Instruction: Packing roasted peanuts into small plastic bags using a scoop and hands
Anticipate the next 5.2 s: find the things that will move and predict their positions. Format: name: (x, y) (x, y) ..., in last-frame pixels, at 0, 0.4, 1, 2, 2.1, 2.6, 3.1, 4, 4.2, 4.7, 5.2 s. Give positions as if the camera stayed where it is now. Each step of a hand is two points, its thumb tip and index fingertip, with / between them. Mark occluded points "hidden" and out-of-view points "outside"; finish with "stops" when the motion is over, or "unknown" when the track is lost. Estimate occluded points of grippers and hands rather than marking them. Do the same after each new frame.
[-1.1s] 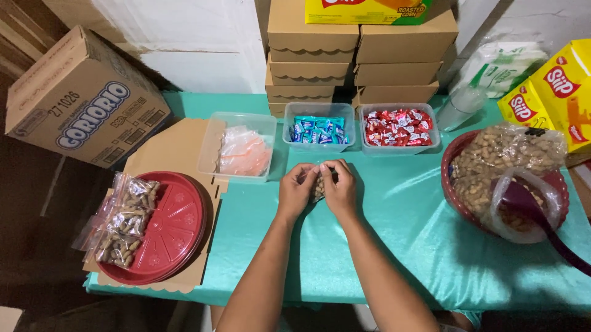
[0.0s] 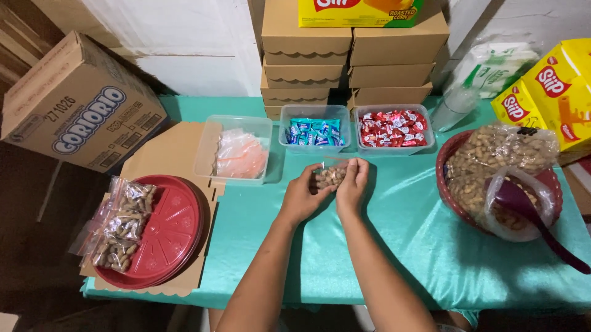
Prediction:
small clear bag of peanuts: (331, 175) (315, 165) (311, 162) (311, 162) (311, 163) (312, 166) (312, 172) (317, 163) stops
left hand: (333, 190)/(321, 167) (315, 176)/(312, 161) (312, 167)/(314, 168) (309, 167)/(308, 170) (311, 167)/(309, 167) (309, 166)/(309, 172) (307, 164)/(311, 167) (316, 172)/(303, 155) stops
right hand: (352, 161)/(347, 161) (318, 168)/(325, 157) (316, 166)/(320, 160) (319, 165)/(315, 167) (318, 165)/(316, 168) (316, 166)/(315, 168) (317, 164)/(314, 168) (327, 160)/(324, 165) (329, 160)/(324, 164) (323, 167)/(323, 159) (316, 165)/(324, 158)

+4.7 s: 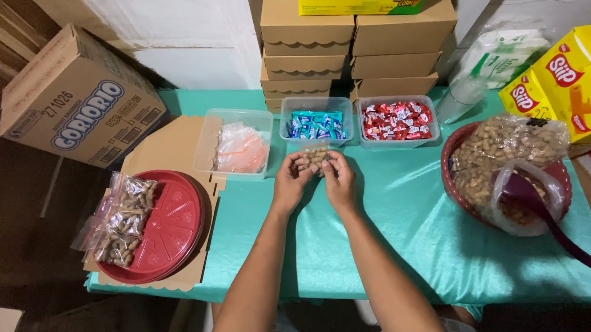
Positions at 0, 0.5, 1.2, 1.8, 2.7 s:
right hand: (325, 162)/(325, 154) (318, 160)/(327, 154) (320, 156)/(322, 161) (319, 158)/(319, 166) (324, 156)/(322, 158)

